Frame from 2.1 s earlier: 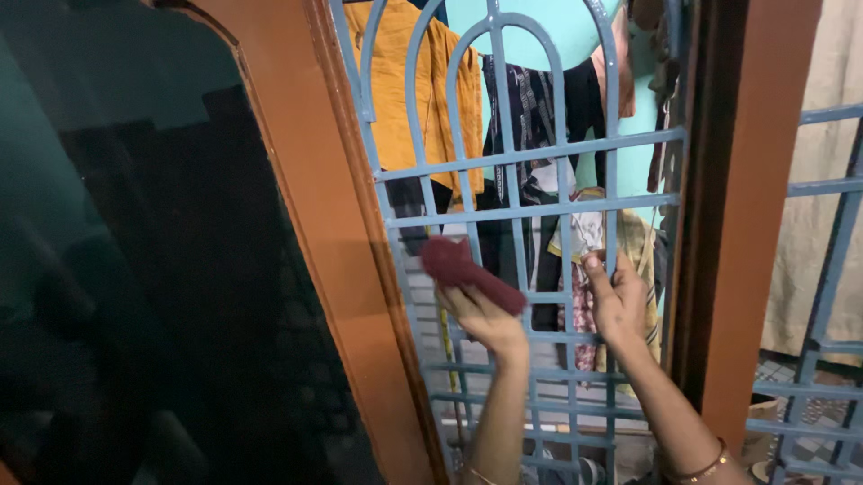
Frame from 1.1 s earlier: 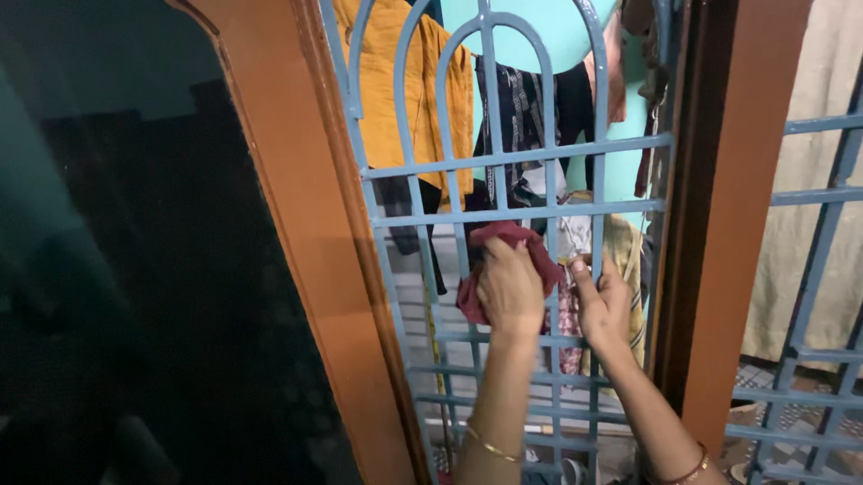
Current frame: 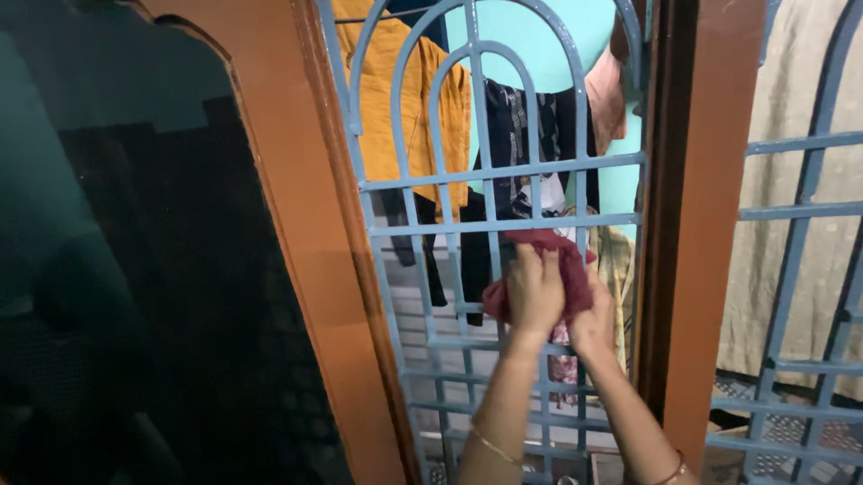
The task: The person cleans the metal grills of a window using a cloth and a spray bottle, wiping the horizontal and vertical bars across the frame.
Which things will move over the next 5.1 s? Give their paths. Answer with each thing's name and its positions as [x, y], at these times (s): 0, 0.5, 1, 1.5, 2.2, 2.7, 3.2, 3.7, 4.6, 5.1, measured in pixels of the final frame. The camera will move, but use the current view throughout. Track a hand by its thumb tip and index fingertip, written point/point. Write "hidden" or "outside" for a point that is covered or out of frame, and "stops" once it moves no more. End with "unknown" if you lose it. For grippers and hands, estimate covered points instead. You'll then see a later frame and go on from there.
maroon cloth: [542, 269] [539, 272] [540, 281] [573, 267] [575, 268] [471, 341] [436, 290] [437, 297] [425, 312] [514, 402]
left hand: [551, 250]/[542, 245] [550, 253]/[531, 257] [551, 285]/[554, 278] [580, 254]/[567, 238] [589, 259]/[567, 246] [446, 348]/[437, 341] [432, 285]/[419, 277] [435, 292]/[413, 277] [424, 322]/[421, 304] [485, 348]/[515, 344]
right hand: [572, 278]/[567, 260] [581, 308]/[573, 301] [663, 241]/[698, 215] [647, 216]/[749, 132] [652, 226]/[743, 147] [654, 225]/[739, 145] [657, 223]/[722, 144] [666, 209]/[702, 154] [635, 259]/[706, 219] [520, 393]/[530, 370]

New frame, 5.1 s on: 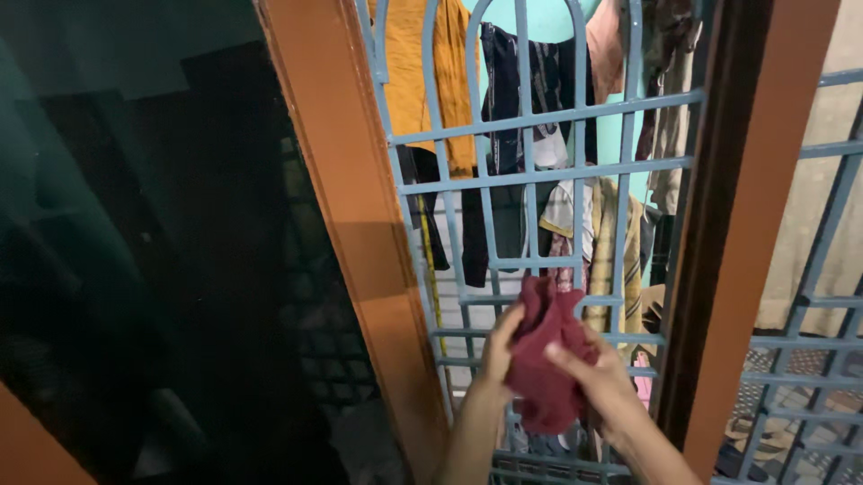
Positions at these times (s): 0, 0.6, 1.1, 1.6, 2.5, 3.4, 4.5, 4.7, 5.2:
maroon cloth: [549, 354] [570, 342] [535, 378] [557, 363] [586, 242] [571, 252] [563, 253] [564, 251] [568, 283]
left hand: [518, 304]/[547, 298] [586, 378]/[545, 323] [466, 330]/[504, 306] [521, 376]/[527, 345] [502, 291]/[482, 256] [519, 293]/[499, 279] [513, 292]/[496, 278] [514, 292]/[495, 275] [490, 310]/[462, 284]
right hand: [557, 346]/[561, 323] [577, 361]/[581, 332] [624, 350]/[571, 343] [575, 364]/[572, 327] [569, 272]/[555, 233] [552, 286]/[546, 248] [544, 280]/[530, 245] [554, 280]/[552, 243] [567, 316]/[554, 274]

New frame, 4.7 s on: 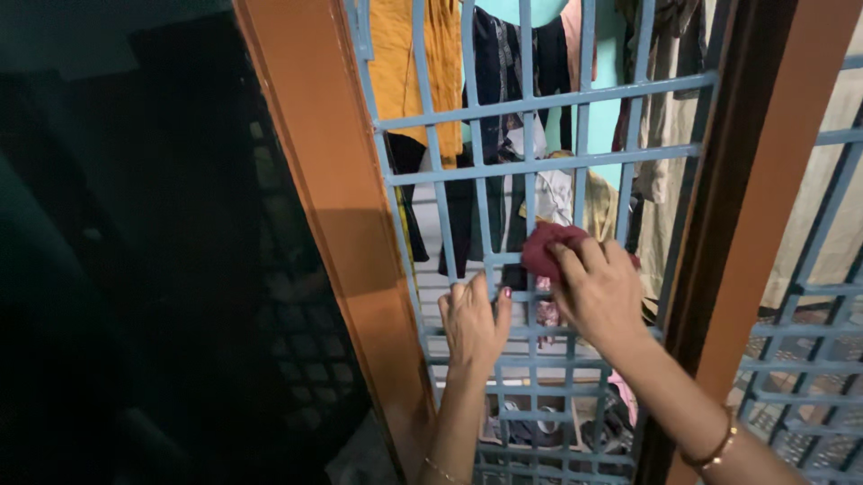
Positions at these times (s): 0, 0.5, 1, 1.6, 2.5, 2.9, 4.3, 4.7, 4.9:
maroon cloth: [564, 252] [566, 285] [491, 287] [503, 297] [516, 294] [552, 290] [607, 319] [647, 323] [606, 325]
left hand: [508, 293]/[488, 275] [484, 312]/[454, 286] [490, 315]/[477, 308] [487, 320]/[472, 316] [485, 312]/[469, 307] [483, 305]/[461, 301] [479, 304]/[462, 307] [483, 311]/[460, 305] [482, 333]/[455, 303]
right hand: [552, 283]/[551, 244] [565, 319]/[552, 276] [464, 306]/[455, 282] [482, 325]/[481, 305] [500, 317]/[503, 292] [519, 299]/[535, 293] [600, 350]/[594, 316] [656, 366]/[645, 324] [619, 362]/[604, 323]

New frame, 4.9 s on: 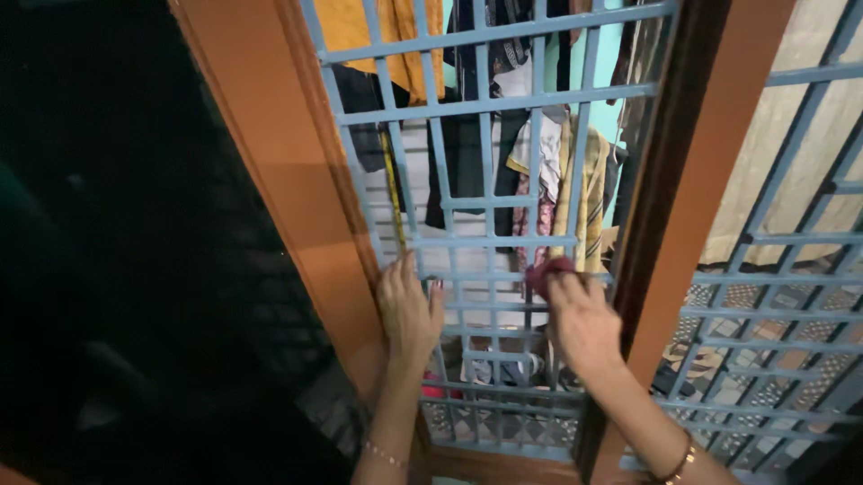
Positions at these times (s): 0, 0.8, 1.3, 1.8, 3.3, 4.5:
maroon cloth: [553, 278] [458, 276] [405, 259] hidden [438, 278] [572, 280]
left hand: [435, 284]/[410, 255] [369, 292]/[369, 260] [378, 291]/[372, 263] [375, 293]/[372, 260] [374, 290]/[372, 261] [437, 269]/[409, 235]
right hand: [562, 312]/[551, 276] [454, 313]/[449, 273] [396, 299]/[391, 269] [396, 279]/[397, 264] [442, 309]/[428, 267] [582, 290]/[574, 263]

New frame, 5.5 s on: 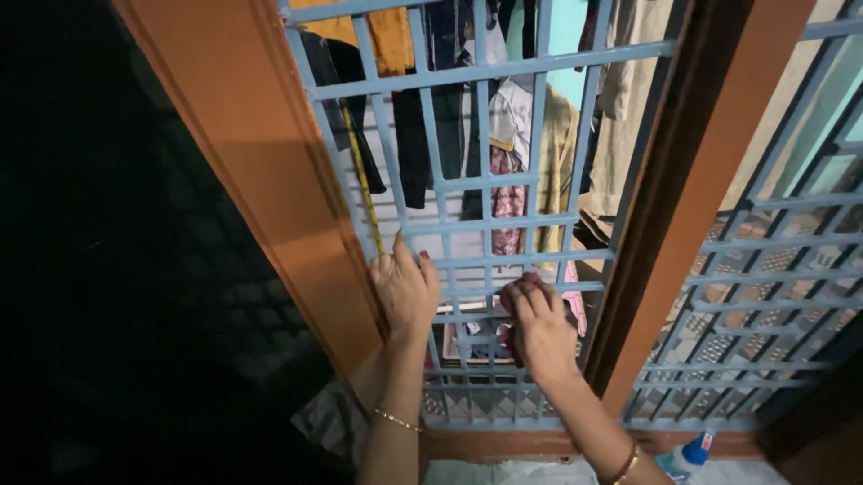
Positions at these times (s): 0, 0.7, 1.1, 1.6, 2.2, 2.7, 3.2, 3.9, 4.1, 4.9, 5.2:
maroon cloth: [523, 304] [498, 295] [453, 301] [431, 293] [404, 290] [401, 286] [401, 283] [410, 289] [395, 282] hidden hidden
left hand: [423, 258]/[399, 232] [427, 258]/[401, 226] [422, 267]/[404, 232] [392, 353]/[394, 347] [396, 346]/[405, 338] [392, 349]/[399, 338] [393, 351]/[397, 341] [391, 350]/[397, 338] [395, 347]/[399, 336] [451, 251]/[424, 202] [446, 245]/[421, 204]
right hand: [517, 327]/[513, 288] [499, 318]/[492, 281] [458, 320]/[446, 290] [437, 317]/[420, 285] [406, 299]/[397, 280] [408, 303]/[395, 278] [406, 304]/[394, 276] [411, 313]/[399, 290] [405, 301]/[397, 280] [410, 305]/[404, 280] [423, 321]/[410, 302]

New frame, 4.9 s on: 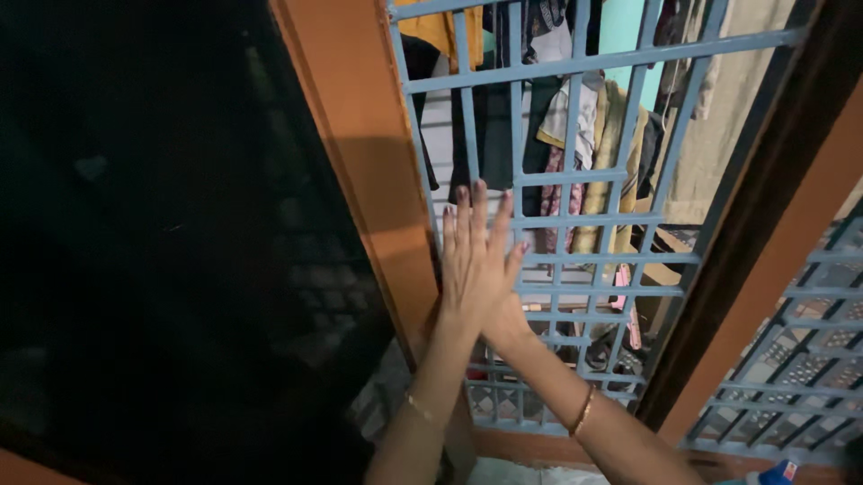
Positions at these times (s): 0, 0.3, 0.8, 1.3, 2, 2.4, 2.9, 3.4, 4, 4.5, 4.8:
maroon cloth: hidden hidden [508, 286] [534, 290] [567, 292] [576, 293] [633, 352] [624, 342] [628, 346] [620, 343] [611, 340]
left hand: [520, 245]/[499, 193] [515, 238]/[492, 195] [513, 233]/[493, 197] [510, 229]/[490, 192] [510, 228]/[487, 189] [509, 227]/[487, 190] [510, 231]/[486, 194] [511, 229]/[485, 196] [514, 231]/[486, 199] [511, 231]/[485, 199] [519, 239]/[482, 208]
right hand: [469, 297]/[464, 271] [480, 313]/[468, 293] [504, 322]/[492, 293] [534, 316]/[522, 281] [570, 313]/[562, 284] [576, 324]/[569, 286] [661, 329]/[675, 315] [624, 319]/[611, 303] [624, 323]/[609, 307] [616, 312]/[615, 308] [625, 319]/[632, 293]

